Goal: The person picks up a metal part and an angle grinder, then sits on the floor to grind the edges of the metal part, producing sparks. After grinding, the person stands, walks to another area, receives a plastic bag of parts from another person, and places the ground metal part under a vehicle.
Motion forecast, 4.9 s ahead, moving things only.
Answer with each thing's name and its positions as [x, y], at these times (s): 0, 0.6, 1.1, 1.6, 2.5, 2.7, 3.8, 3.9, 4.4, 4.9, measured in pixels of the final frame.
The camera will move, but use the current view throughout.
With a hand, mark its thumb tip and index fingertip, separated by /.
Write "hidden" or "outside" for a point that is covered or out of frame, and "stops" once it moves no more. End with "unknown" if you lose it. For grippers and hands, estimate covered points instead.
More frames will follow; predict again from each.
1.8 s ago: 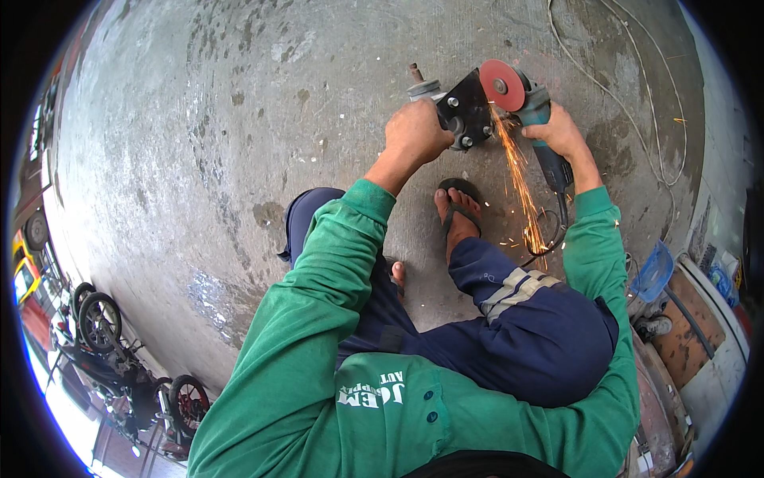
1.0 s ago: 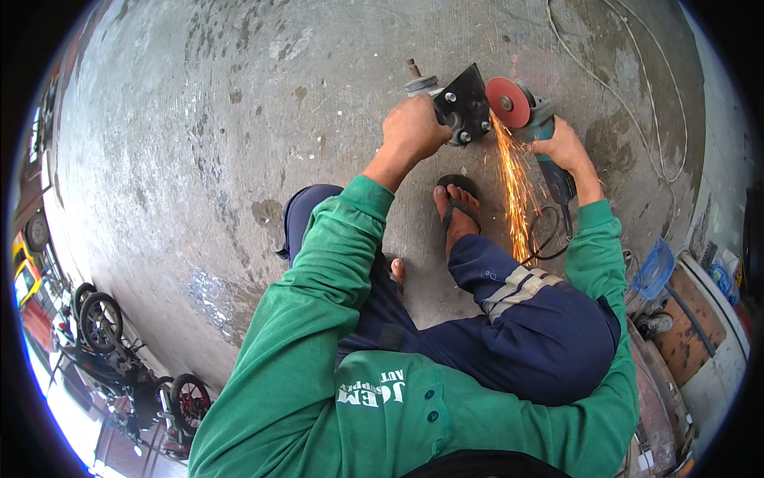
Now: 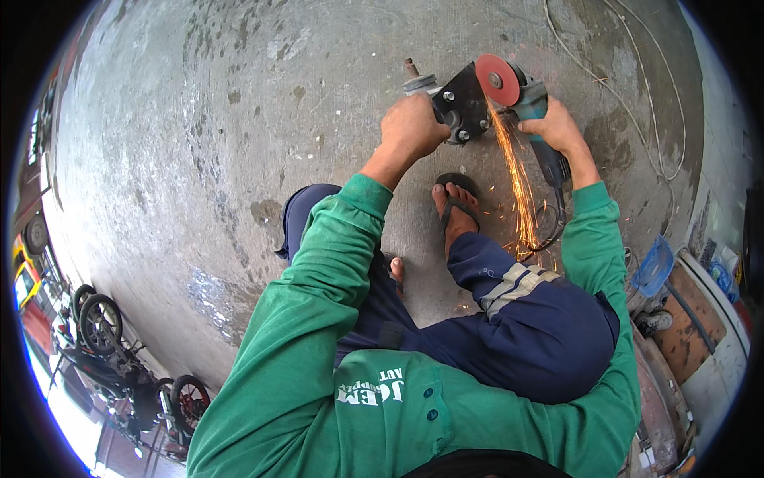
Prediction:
angle grinder with red disc: [531, 108] [536, 118] [537, 124] [533, 115] [536, 119] [537, 120] [530, 105] [529, 101] [531, 104] [534, 110]
right hand: [525, 126]/[530, 104] [529, 138]/[532, 114] [530, 144]/[537, 122] [526, 134]/[531, 112] [529, 138]/[532, 115] [530, 140]/[534, 118] [522, 125]/[528, 104] [520, 121]/[525, 100] [522, 123]/[527, 103] [526, 131]/[532, 110]

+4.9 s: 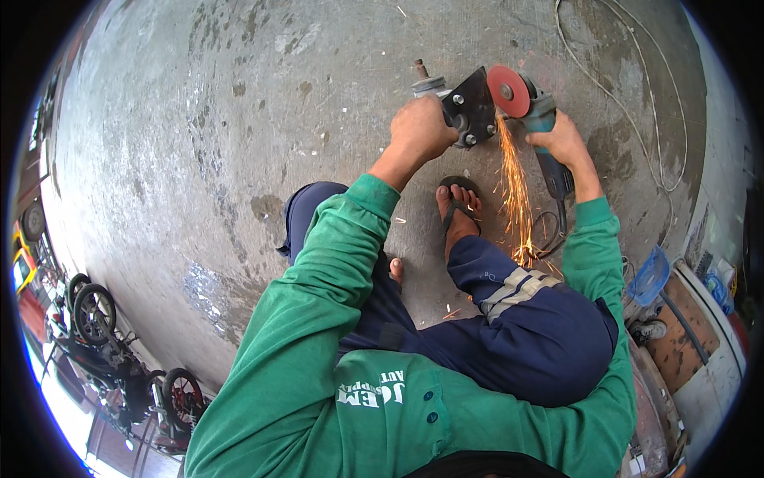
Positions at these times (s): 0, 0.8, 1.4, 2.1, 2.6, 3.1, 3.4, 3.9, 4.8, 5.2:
angle grinder with red disc: [540, 117] [545, 135] [539, 114] [538, 113] [540, 116] [539, 119] [541, 121] [543, 129] [536, 106] [534, 102]
right hand: [531, 138]/[538, 117] [535, 154]/[543, 132] [529, 133]/[536, 110] [529, 132]/[535, 111] [531, 136]/[538, 115] [531, 140]/[537, 117] [532, 144]/[540, 121] [534, 148]/[541, 125] [527, 126]/[532, 104] [526, 121]/[532, 101]

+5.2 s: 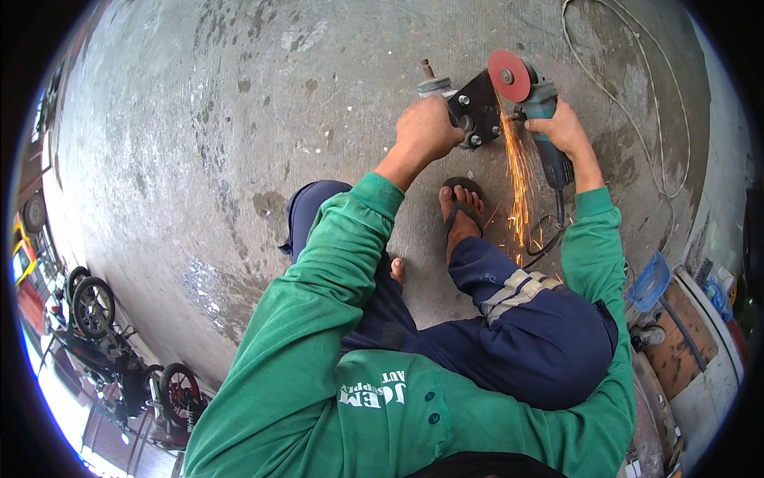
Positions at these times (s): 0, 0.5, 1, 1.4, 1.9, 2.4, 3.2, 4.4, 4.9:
angle grinder with red disc: [540, 105] [544, 115] [545, 122] [547, 129] [540, 110] [541, 113] [548, 136] [541, 119] [545, 125]
right hand: [531, 124]/[538, 104] [534, 134]/[540, 112] [536, 142]/[543, 118] [539, 147]/[543, 123] [531, 129]/[538, 108] [533, 132]/[540, 110] [538, 154]/[542, 129] [534, 137]/[540, 117] [534, 142]/[541, 120]

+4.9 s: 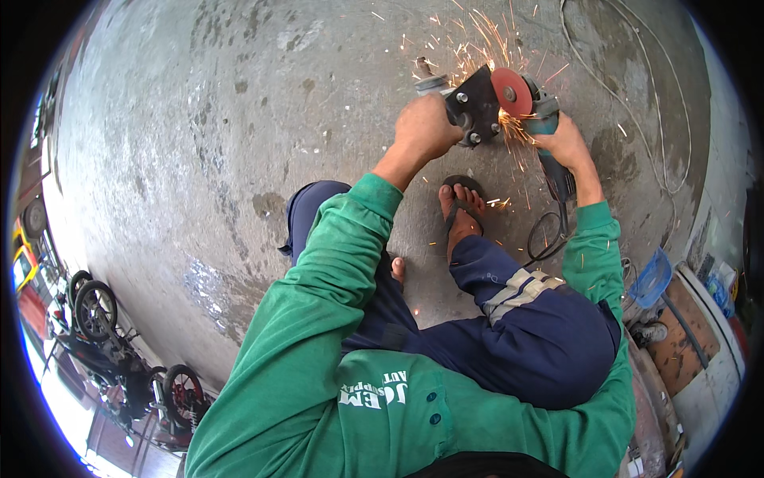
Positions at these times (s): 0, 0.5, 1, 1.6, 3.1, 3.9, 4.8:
right hand: [532, 137]/[538, 115] [530, 128]/[538, 107] [531, 135]/[537, 111] [530, 128]/[539, 103] [526, 122]/[534, 102] [526, 130]/[535, 108] [527, 131]/[535, 109]

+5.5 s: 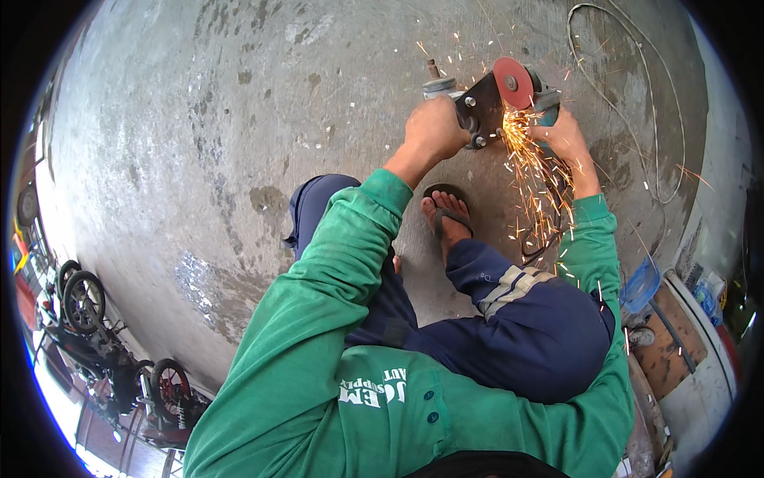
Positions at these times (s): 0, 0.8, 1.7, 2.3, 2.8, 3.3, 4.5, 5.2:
right hand: [530, 130]/[537, 108] [535, 128]/[544, 107] [532, 127]/[543, 107] [532, 130]/[540, 108] [534, 135]/[544, 112] [535, 124]/[548, 100] [533, 125]/[538, 102] [545, 122]/[547, 99]

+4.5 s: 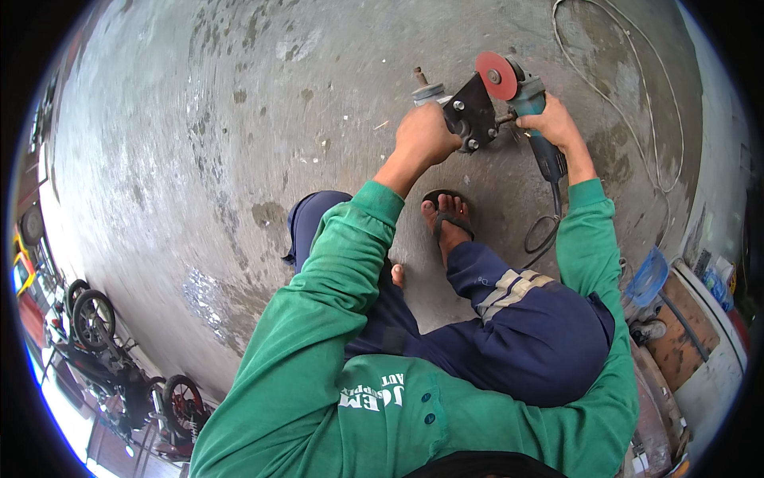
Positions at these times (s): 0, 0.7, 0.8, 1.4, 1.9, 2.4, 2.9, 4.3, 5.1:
metal gearbox part with black plate: [462, 111] [465, 110] [460, 106] [457, 100] [457, 97] [458, 104] [440, 121] [450, 106] [444, 105]
angle grinder with red disc: [529, 104] [539, 100] [546, 99] [551, 108] [541, 111] [552, 138] [556, 149] [541, 159] [525, 140]
left hand: [451, 138]/[436, 128] [443, 135]/[432, 120] [438, 131]/[428, 114] [428, 123]/[427, 104] [428, 115]/[428, 98] [438, 131]/[421, 115] [429, 162]/[418, 171] [424, 140]/[417, 128] [419, 135]/[414, 124]
right hand: [522, 122]/[526, 99] [534, 118]/[535, 95] [538, 119]/[540, 95] [548, 129]/[561, 91] [535, 129]/[563, 103] [538, 152]/[556, 126] [542, 167]/[558, 138] [545, 174]/[556, 142] [532, 159]/[542, 127]

